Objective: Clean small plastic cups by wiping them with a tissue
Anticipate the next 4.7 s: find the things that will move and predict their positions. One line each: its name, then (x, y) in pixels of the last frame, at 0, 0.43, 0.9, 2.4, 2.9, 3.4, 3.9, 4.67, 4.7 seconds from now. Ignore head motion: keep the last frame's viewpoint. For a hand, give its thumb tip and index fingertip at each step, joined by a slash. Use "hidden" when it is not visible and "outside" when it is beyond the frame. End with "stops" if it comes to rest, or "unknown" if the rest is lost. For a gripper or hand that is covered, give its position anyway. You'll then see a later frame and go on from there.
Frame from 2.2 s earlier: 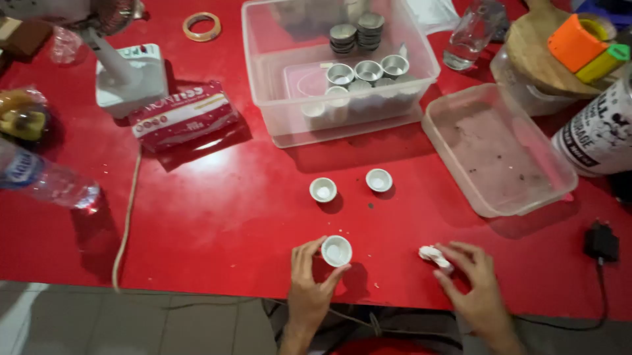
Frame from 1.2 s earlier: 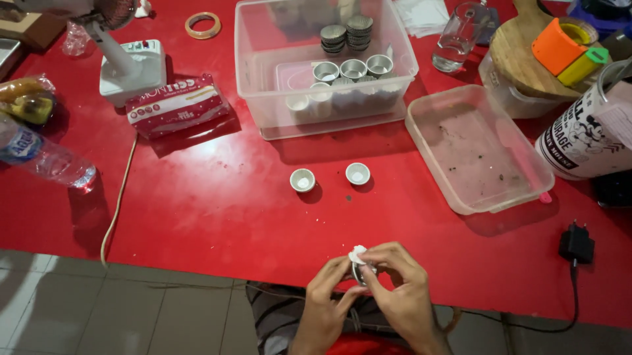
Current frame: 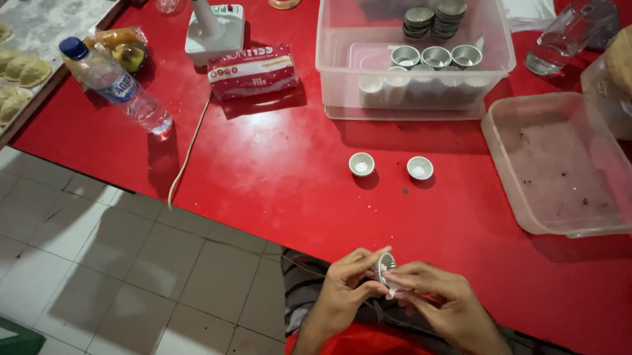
small white fluted cup: (385, 268) (389, 263) (396, 258) (393, 260) (404, 262) (395, 263) (403, 271) (427, 281) (428, 282)
crumpled white tissue: (391, 284) (399, 271) (407, 274) (421, 258) (421, 276) (404, 270) (412, 284) (439, 295) (442, 295)
left hand: (389, 286)/(389, 249) (395, 278)/(396, 243) (399, 275)/(399, 242) (398, 278)/(392, 239) (406, 282)/(402, 242) (400, 282)/(393, 243) (406, 292)/(403, 253) (429, 304)/(428, 263) (431, 306)/(429, 264)
right hand: (397, 297)/(383, 276) (394, 275)/(388, 266) (403, 282)/(397, 269) (421, 266)/(417, 252) (418, 282)/(410, 279) (400, 278)/(392, 257) (410, 289)/(396, 283) (435, 299)/(425, 294) (437, 300)/(427, 293)

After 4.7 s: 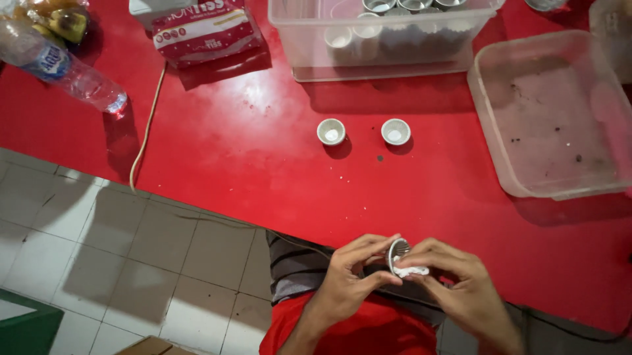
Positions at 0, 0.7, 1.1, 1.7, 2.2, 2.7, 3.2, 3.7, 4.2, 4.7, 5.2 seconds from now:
small white fluted cup: (398, 256) (392, 268) (394, 260) (397, 246) (375, 255) (427, 228) (314, 211) (276, 193) (370, 269) (379, 275) (384, 267)
crumpled white tissue: (411, 270) (427, 290) (426, 300) (452, 242) (430, 255) (443, 256) (427, 260) (443, 273) (379, 271) (386, 277) (405, 260)
left hand: (400, 281)/(400, 238) (396, 291)/(383, 252) (401, 284)/(382, 249) (406, 270)/(383, 239) (383, 277)/(361, 249) (428, 247)/(418, 223) (322, 227)/(301, 211) (284, 203)/(267, 197) (367, 294)/(369, 258) (382, 300)/(378, 263) (389, 287)/(379, 256)
right hand: (406, 275)/(396, 268) (421, 293)/(419, 281) (420, 301)/(421, 288) (440, 249)/(447, 233) (426, 262)/(426, 250) (442, 258)/(447, 250) (424, 262)/(429, 256) (438, 275)/(447, 268) (371, 273)/(371, 267) (378, 280)/(378, 274) (399, 264)/(399, 258)

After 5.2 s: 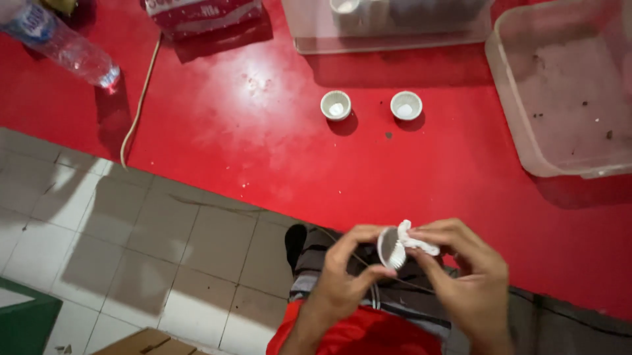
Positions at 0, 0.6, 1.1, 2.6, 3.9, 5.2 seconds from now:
small white fluted cup: (391, 248) (391, 262) (380, 269) (380, 236) (383, 226) (387, 230)
crumpled white tissue: (415, 241) (409, 255) (399, 261) (391, 241) (396, 246) (403, 244)
left hand: (397, 270)/(386, 237) (398, 287)/(387, 248) (388, 292)/(379, 251) (385, 261)/(377, 225) (385, 248)/(379, 216) (389, 251)/(381, 222)
right hand: (408, 246)/(408, 238) (406, 262)/(404, 250) (395, 268)/(394, 255) (384, 242)/(379, 229) (399, 259)/(393, 231) (401, 250)/(396, 242)

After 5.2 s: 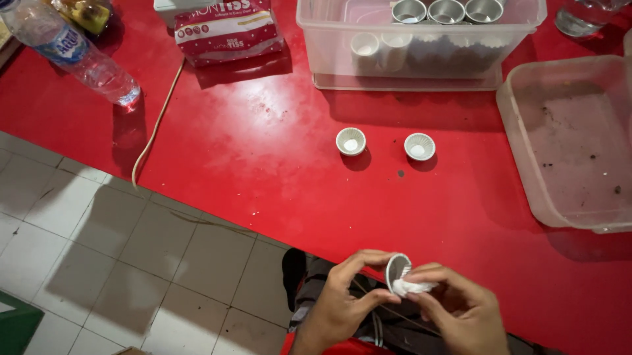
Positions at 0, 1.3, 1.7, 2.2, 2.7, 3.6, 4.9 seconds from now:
small white fluted cup: (398, 272) (400, 281) (385, 274) (380, 276) (380, 278) (384, 289) (361, 279)
crumpled white tissue: (413, 286) (413, 278) (424, 283) (409, 304) (405, 306) (410, 318) (411, 309)
left hand: (400, 295)/(392, 263) (406, 301)/(401, 266) (384, 294)/(380, 257) (382, 299)/(375, 264) (384, 299)/(373, 264) (389, 310)/(380, 273) (364, 300)/(354, 262)
right hand: (410, 292)/(406, 283) (406, 281)/(409, 269) (424, 288)/(424, 276) (407, 308)/(400, 300) (406, 310)/(400, 303) (410, 322)/(407, 316) (412, 314)/(411, 299)

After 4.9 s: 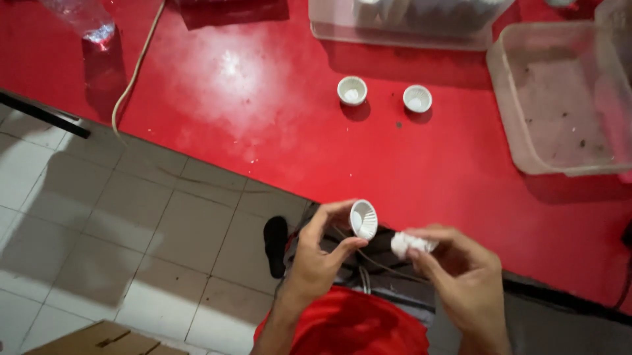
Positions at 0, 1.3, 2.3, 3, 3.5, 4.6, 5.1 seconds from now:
small white fluted cup: (363, 220) (396, 232) (395, 334) (379, 305) (388, 324) (396, 329) (407, 334)
crumpled white tissue: (410, 245) (430, 225) (426, 329) (404, 328) (399, 336) (405, 351) outside
left hand: (366, 238)/(356, 205) (398, 256)/(388, 215) (392, 353)/(390, 314) (377, 326)/(379, 287) (387, 350)/(385, 306) outside/(394, 316) outside/(404, 320)
right hand: (410, 249)/(410, 236) (424, 230)/(429, 216) (422, 329)/(427, 322) (406, 336)/(401, 323) (402, 343)/(394, 331) outside/(397, 343) outside/(406, 347)

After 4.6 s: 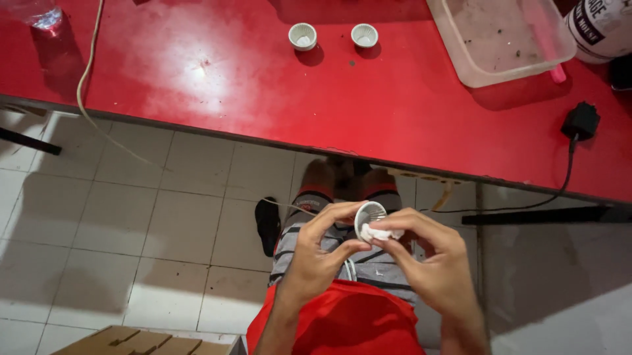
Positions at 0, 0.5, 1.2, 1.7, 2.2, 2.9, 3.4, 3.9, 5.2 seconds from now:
small white fluted cup: (369, 219) (379, 220) (389, 228) (371, 235) (385, 240) (376, 239) (372, 234) (376, 242) (371, 245)
crumpled white tissue: (379, 233) (386, 230) (403, 247) (401, 258) (391, 256) (389, 266) (398, 254) (402, 245) (384, 263)
left hand: (373, 244)/(367, 210) (381, 245)/(375, 210) (389, 252)/(387, 216) (371, 257)/(366, 219) (386, 269)/(381, 228) (377, 262)/(372, 225) (374, 260)/(368, 218) (381, 266)/(373, 227) (375, 270)/(367, 231)
right hand: (376, 238)/(371, 228) (379, 234)/(377, 225) (397, 253)/(393, 241) (396, 263)/(394, 250) (380, 260)/(385, 247) (391, 269)/(380, 261) (390, 257)/(388, 245) (398, 249)/(396, 237) (388, 263)/(375, 258)

